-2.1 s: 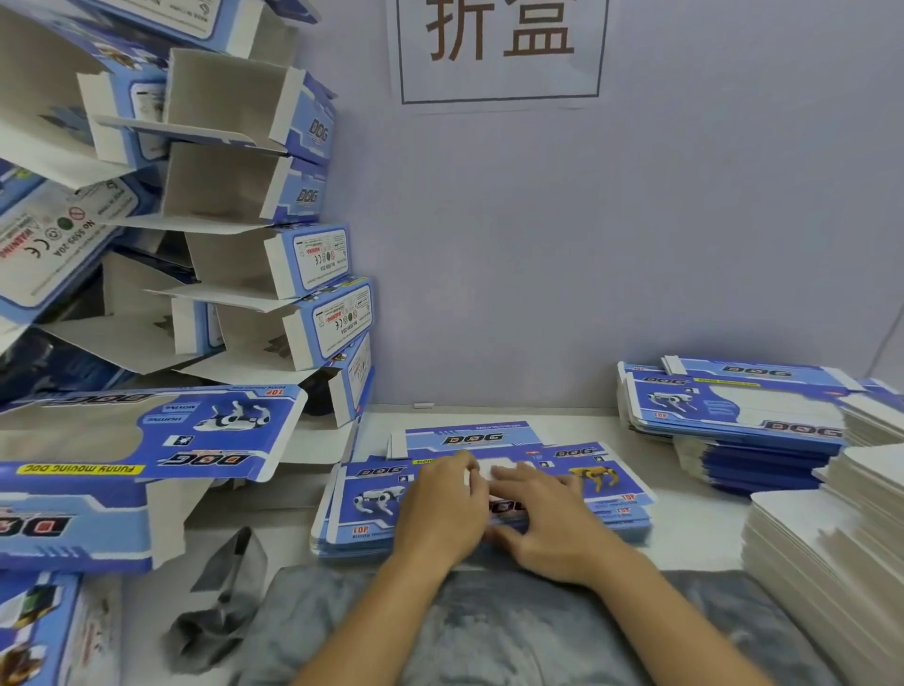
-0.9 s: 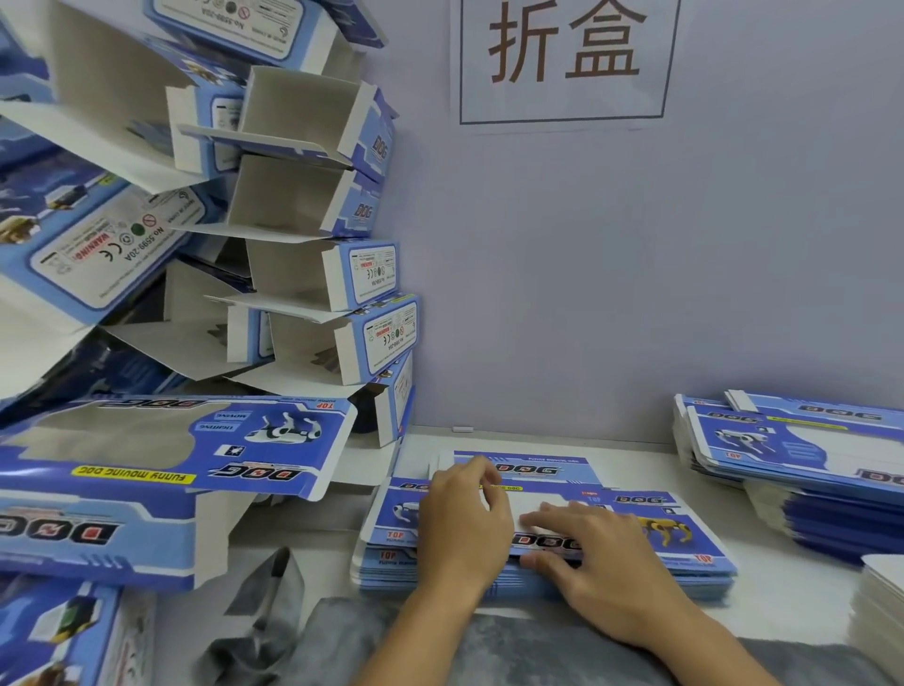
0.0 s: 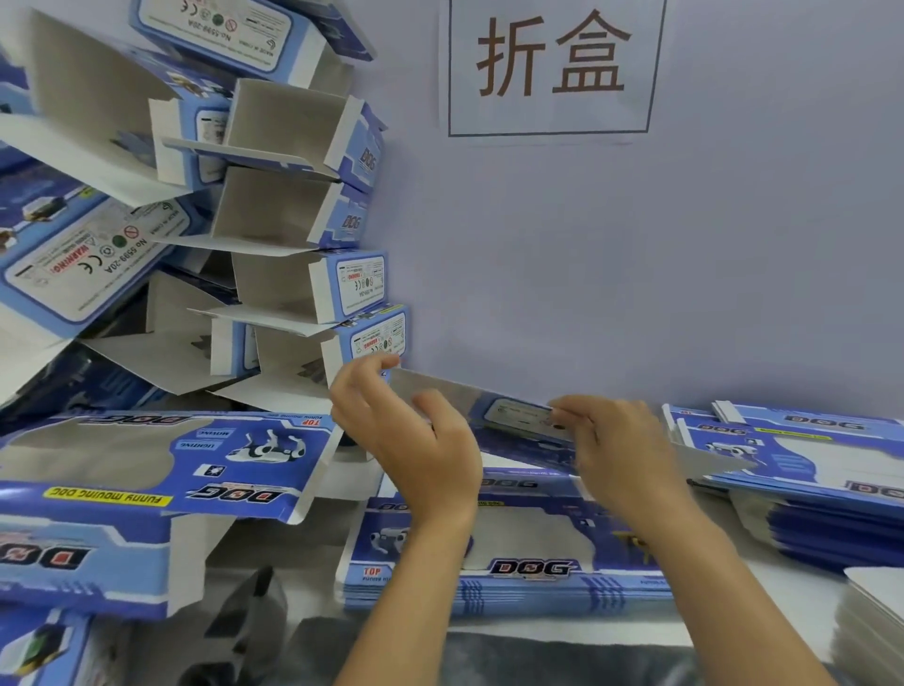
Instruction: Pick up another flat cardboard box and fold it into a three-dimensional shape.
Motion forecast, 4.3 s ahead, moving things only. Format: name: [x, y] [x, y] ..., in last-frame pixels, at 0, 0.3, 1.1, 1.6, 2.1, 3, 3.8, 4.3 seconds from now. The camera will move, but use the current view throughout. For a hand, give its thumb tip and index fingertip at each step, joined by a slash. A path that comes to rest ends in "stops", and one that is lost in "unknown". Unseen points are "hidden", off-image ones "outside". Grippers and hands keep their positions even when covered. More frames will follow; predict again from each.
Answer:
blue robot dog cardboard box: [508, 424] [549, 398] [531, 361] [548, 359] [578, 371] [557, 402] [539, 417] [554, 423]
left hand: [415, 392]/[398, 354] [440, 378]/[414, 351] [530, 369]/[487, 339] [507, 335]/[488, 322] [548, 340]/[526, 316] [544, 300]/[497, 233] [490, 275]/[495, 308] [526, 316]/[508, 249]
right hand: [566, 411]/[546, 414] [613, 348]/[595, 359] [609, 338]/[590, 318] [567, 347]/[574, 314] [631, 324]/[636, 294] [595, 311]/[632, 252] [626, 282]/[595, 292] [635, 309]/[610, 250]

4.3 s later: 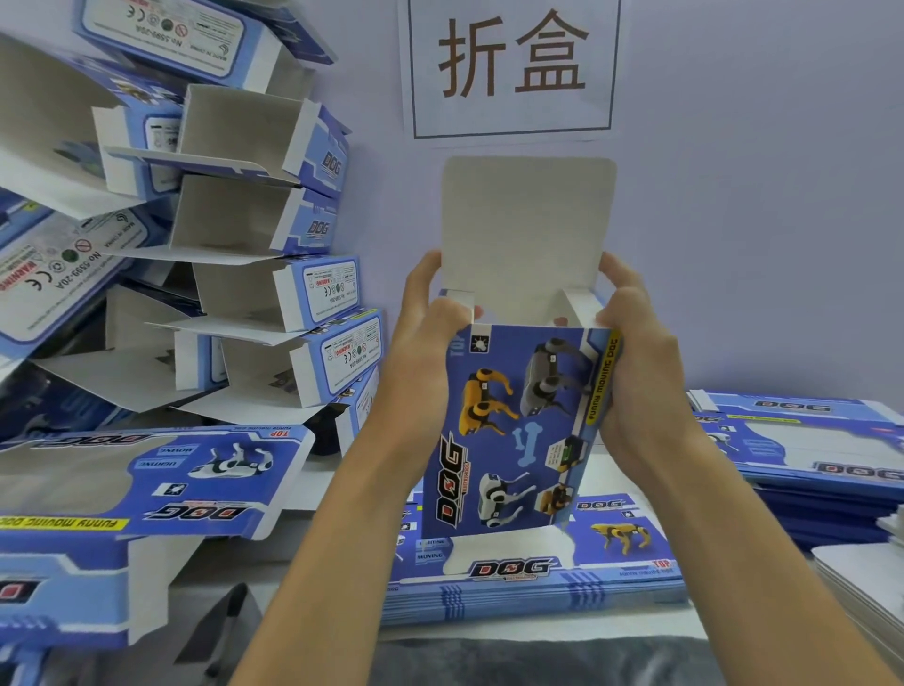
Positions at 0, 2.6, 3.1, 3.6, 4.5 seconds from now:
blue robot dog cardboard box: [518, 421] [501, 539] [486, 537] [514, 486] [519, 392]
right hand: [595, 303]/[566, 246] [521, 402]/[517, 377] [519, 411]/[517, 385] [531, 358]/[520, 336] [581, 305]/[574, 244]

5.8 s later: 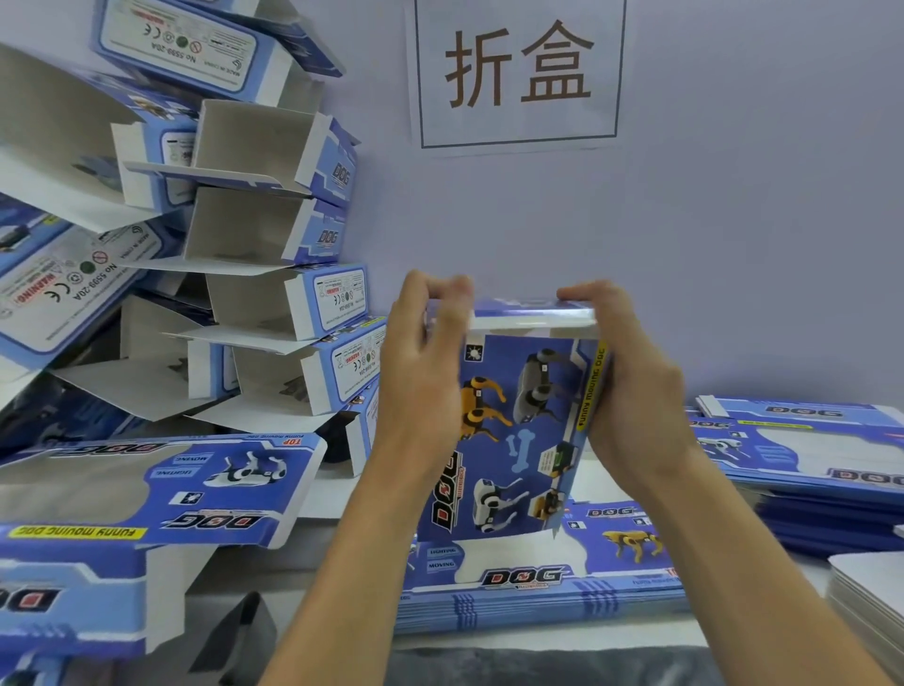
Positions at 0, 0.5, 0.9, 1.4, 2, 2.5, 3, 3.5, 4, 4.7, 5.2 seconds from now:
blue robot dog cardboard box: [508, 424] [508, 424] [512, 425] [512, 424] [511, 422] [509, 422] [507, 421] [501, 418] [424, 311] [541, 360] [498, 505]
left hand: [461, 280]/[475, 303] [479, 286]/[473, 284] [480, 304]/[486, 300] [524, 339]/[496, 297] [499, 332]/[489, 308] [487, 319]/[482, 306] [492, 327]/[485, 312] [512, 328]/[474, 255] [352, 275]/[315, 298] [420, 312]/[391, 311] [433, 363]/[455, 338]
right hand: [592, 295]/[557, 300] [559, 296]/[549, 301] [549, 324]/[548, 316] [558, 344]/[555, 307] [566, 344]/[580, 333] [564, 342]/[573, 325] [563, 338]/[573, 324] [554, 336]/[554, 318] [541, 336]/[511, 347] [563, 356]/[605, 297] [523, 368]/[551, 322]

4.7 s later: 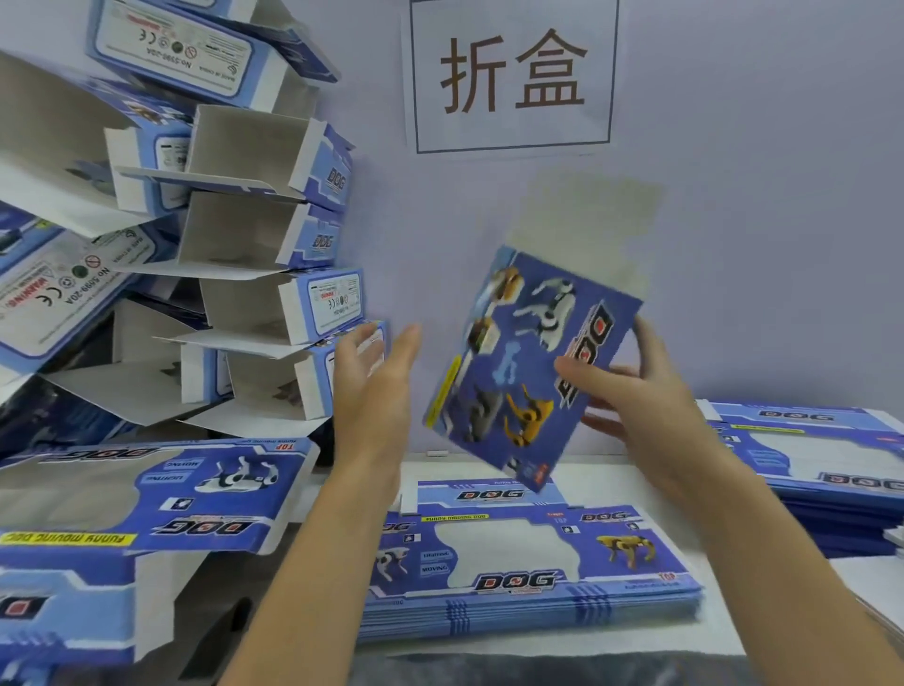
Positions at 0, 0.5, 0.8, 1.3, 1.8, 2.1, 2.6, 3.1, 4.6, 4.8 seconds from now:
blue robot dog cardboard box: [534, 365] [490, 510] [490, 512] [490, 512] [490, 511] [490, 513] [492, 513] [494, 511] [526, 569] [513, 589]
left hand: [413, 317]/[384, 316] [426, 367]/[448, 343] [422, 365]/[450, 350] [427, 384]/[471, 391] [424, 389]/[435, 357] [426, 393]/[433, 347] [423, 388]/[433, 346] [428, 390]/[443, 375] [424, 418]/[434, 406] [432, 430]/[443, 427]
right hand: [554, 361]/[597, 302] [515, 373]/[543, 327] [528, 371]/[533, 366] [573, 374]/[520, 356] [528, 397]/[515, 376] [532, 401]/[521, 354] [545, 378]/[527, 370] [542, 396]/[538, 391] [524, 416]/[513, 465] [543, 397]/[495, 443]

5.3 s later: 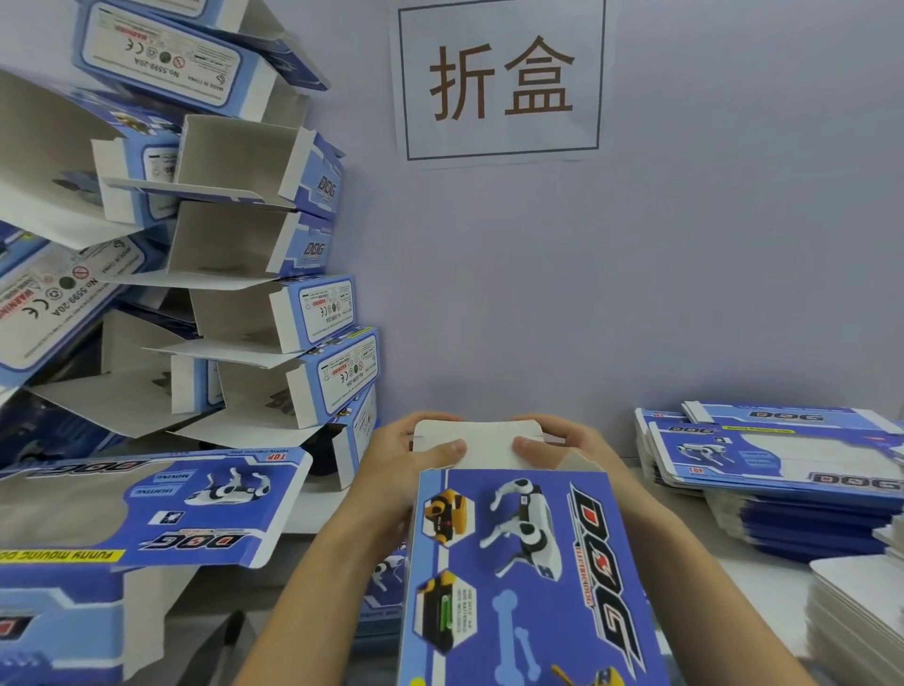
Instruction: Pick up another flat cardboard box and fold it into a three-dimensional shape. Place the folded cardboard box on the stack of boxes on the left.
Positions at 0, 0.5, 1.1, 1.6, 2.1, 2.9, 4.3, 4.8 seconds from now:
blue robot dog cardboard box: [525, 601] [533, 565] [507, 471] [559, 363] [507, 299] [158, 463] [166, 454] [165, 455]
left hand: [461, 441]/[460, 426] [456, 413]/[458, 401] [485, 376]/[461, 347] [476, 351]/[432, 342] [453, 318]/[384, 265] [146, 390]/[155, 378] [291, 451]/[288, 408] [591, 477]/[585, 463]
right hand: [514, 439]/[502, 431] [548, 415]/[542, 401] [551, 359]/[512, 386] [597, 340]/[582, 347] [555, 348]/[533, 342] [588, 363]/[559, 347] [523, 456]/[508, 443] unknown

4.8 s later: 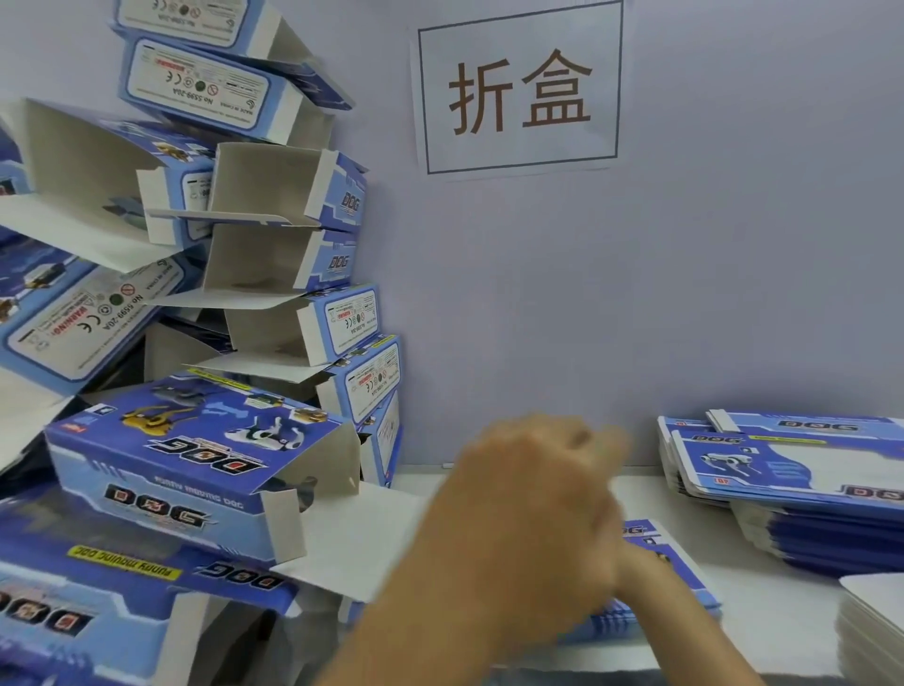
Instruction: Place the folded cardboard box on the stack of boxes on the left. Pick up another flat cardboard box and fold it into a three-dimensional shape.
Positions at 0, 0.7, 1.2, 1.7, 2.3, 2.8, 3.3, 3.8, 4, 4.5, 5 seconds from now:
blue robot dog cardboard box: [530, 557] [536, 553] [539, 543] [531, 521] [557, 393] [550, 425] [545, 428] [535, 411] [543, 412] [564, 420] [553, 463]
left hand: [607, 490]/[603, 475] [536, 610]/[514, 522] [482, 596]/[484, 523] [533, 503]/[519, 454] [509, 477]/[485, 435] [484, 392]/[481, 397] [557, 388]/[529, 381] [527, 369]/[492, 361] [477, 348]/[474, 352] [539, 336]/[518, 291] [527, 358]/[470, 297]

